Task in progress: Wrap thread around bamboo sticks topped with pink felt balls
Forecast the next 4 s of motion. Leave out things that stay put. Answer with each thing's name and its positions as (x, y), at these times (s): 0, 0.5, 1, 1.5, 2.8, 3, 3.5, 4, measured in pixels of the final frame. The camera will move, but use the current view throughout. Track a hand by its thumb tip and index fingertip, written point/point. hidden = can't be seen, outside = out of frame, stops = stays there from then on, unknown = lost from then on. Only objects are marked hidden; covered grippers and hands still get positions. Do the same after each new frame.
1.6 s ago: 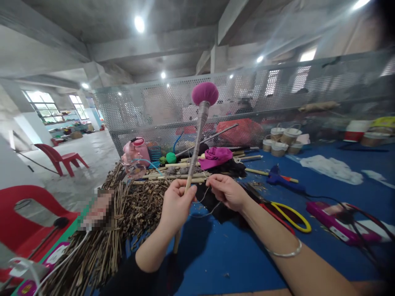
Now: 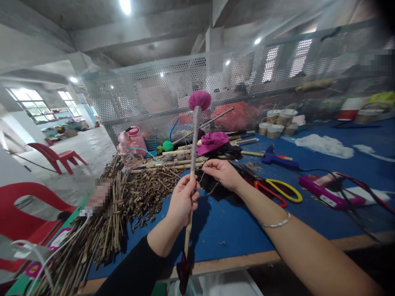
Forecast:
bamboo stick with pink felt ball: (193, 175) (199, 176) (197, 181) (200, 179) (185, 191) (186, 189) (186, 192) (185, 195)
thin grey thread: (203, 177) (209, 192) (211, 194) (209, 171) (202, 175) (202, 173) (201, 175) (198, 176)
left hand: (198, 176)/(198, 177) (205, 181)/(207, 180) (206, 185)/(207, 182) (207, 187)/(214, 193) (184, 190)/(187, 197) (189, 189)/(188, 195) (184, 192)/(187, 198) (182, 198)/(188, 199)
right hand: (202, 169)/(203, 170) (198, 173)/(199, 173) (198, 174)/(199, 169) (197, 181)/(198, 181) (186, 187)/(191, 193) (189, 185)/(192, 190) (187, 187)/(192, 192) (186, 189)/(194, 196)

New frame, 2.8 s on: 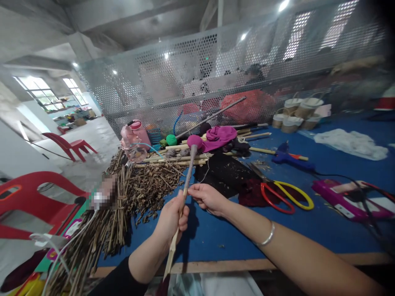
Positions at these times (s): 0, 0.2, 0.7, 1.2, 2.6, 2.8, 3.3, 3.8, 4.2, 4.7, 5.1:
bamboo stick with pink felt ball: (185, 193) (187, 191) (187, 194) (185, 197) (190, 199) stops
thin grey thread: (204, 177) (204, 175) (202, 177) (200, 178) (194, 191) (192, 188) (192, 187) (195, 185) (195, 185) (200, 180) (199, 179)
left hand: (185, 193)/(187, 199) (189, 193)/(189, 198) (185, 194)/(187, 200) (183, 199)/(189, 201) (192, 201)/(190, 205) (190, 201)/(194, 203) (192, 201)/(194, 203) (188, 201)/(196, 201) (189, 201)/(196, 204) stops
right hand: (186, 189)/(192, 195) (189, 188)/(193, 192) (188, 190)/(193, 194) (187, 192)/(195, 198) (197, 185)/(205, 188) (195, 189)/(202, 191) (197, 194)/(202, 191) (193, 192)/(199, 196) (193, 191)/(198, 196) (193, 192)/(198, 199) (192, 193)/(192, 202)

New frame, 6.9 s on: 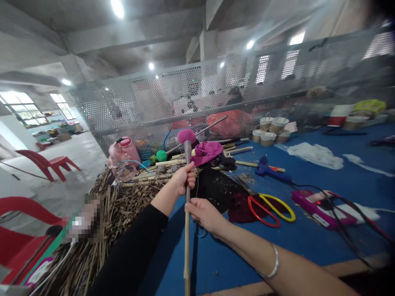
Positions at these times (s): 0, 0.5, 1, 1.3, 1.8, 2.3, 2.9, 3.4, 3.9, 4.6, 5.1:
bamboo stick with pink felt ball: (188, 204) (183, 206) (192, 199) (194, 196) (186, 208) (186, 206) (189, 201) (189, 198) (189, 201) (190, 201) (187, 197)
thin grey thread: (198, 196) (197, 196) (199, 220) (204, 224) (200, 219) (198, 219) (201, 221) (198, 215) (199, 213) (194, 186) (196, 216)
left hand: (194, 160)/(191, 170) (187, 136)/(187, 147) (185, 155)/(192, 162) (195, 194)/(195, 201) (192, 208)/(188, 207) (192, 208)/(187, 210) (192, 209)/(191, 213) (192, 208)/(190, 211) (188, 207)/(196, 210) (195, 211)/(195, 215) (191, 204)/(190, 210)
right hand: (183, 207)/(190, 216) (179, 215)/(187, 222) (189, 198)/(194, 206) (191, 192)/(193, 199) (193, 199)/(196, 202) (192, 198)/(197, 201) (191, 199)/(187, 197) (191, 197)/(190, 195) (190, 197)/(189, 200) (189, 200)/(190, 204) (182, 200)/(187, 203)

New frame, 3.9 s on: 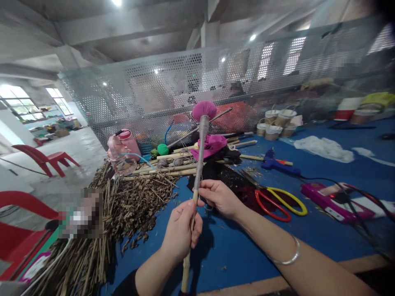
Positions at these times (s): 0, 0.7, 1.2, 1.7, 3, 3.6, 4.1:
bamboo stick with pink felt ball: (196, 193) (197, 194) (193, 189) (197, 193) (190, 199) (192, 197) (197, 195)
thin grey thread: (207, 206) (201, 178) (202, 209) (202, 182) (197, 181) (201, 177) (202, 179)
left hand: (194, 199)/(203, 203) (203, 203)/(202, 208) (198, 196)/(195, 203) (194, 199)/(201, 207) (193, 197)/(205, 199) (198, 193)/(194, 198) (192, 192)/(198, 183)
right hand: (197, 190)/(195, 193) (196, 192)/(196, 197) (188, 193)/(192, 196) (195, 195)/(190, 196) (192, 188)/(190, 194) (191, 187)/(194, 194) (196, 191)/(203, 198)

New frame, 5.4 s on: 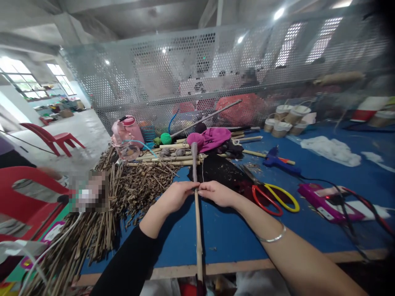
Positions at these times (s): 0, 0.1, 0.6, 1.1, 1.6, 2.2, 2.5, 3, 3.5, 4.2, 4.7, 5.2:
bamboo stick with pink felt ball: (196, 194) (196, 195) (198, 194) (197, 193) (199, 194) (199, 194) (198, 194) (197, 186) stops
left hand: (193, 192)/(203, 186) (193, 191)/(203, 186) (194, 190)/(204, 186) (205, 193)/(196, 197) (204, 191)/(203, 197) (204, 195)/(204, 198) (200, 193)/(205, 193) (204, 189)/(200, 191) (200, 187)/(200, 193) (198, 188)/(204, 194) (199, 187)/(198, 194) (202, 193)/(194, 196)
right hand: (197, 193)/(201, 198) (197, 193)/(201, 198) (198, 190)/(204, 196) (196, 185)/(200, 191) (197, 183)/(202, 187) (196, 182)/(201, 187) (199, 181)/(200, 185) (197, 178)/(201, 183) (197, 179)/(199, 183) (200, 180)/(198, 183) (201, 177)/(198, 181) (200, 178)/(201, 183)

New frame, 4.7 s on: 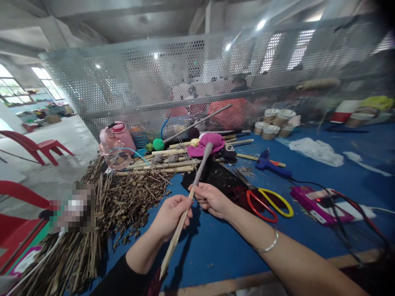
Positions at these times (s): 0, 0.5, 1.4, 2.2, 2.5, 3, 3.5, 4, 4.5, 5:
bamboo stick with pink felt ball: (191, 196) (190, 199) (192, 198) (188, 201) (191, 204) (201, 199) (190, 202) (190, 206) (188, 207) (191, 203)
thin grey thread: (194, 180) (195, 178) (192, 179) (192, 181) (189, 183) (196, 180) (194, 178) (193, 194) (191, 196) (194, 186)
left hand: (192, 198)/(192, 205) (195, 204)/(188, 207) (191, 198)/(198, 204) (196, 204)/(190, 206) (193, 201)/(198, 208) (179, 190)/(173, 185) (179, 146)/(176, 157) (198, 159)/(197, 166) (189, 159)/(199, 168) (200, 197)/(194, 197)
right hand: (193, 187)/(191, 190) (193, 187)/(195, 192) (192, 189)/(192, 193) (190, 191)/(193, 196) (189, 192)/(188, 196) (195, 191)/(201, 195) (187, 209)/(193, 211) (187, 209)/(191, 210) (189, 206)/(189, 206) (194, 196)/(195, 197)

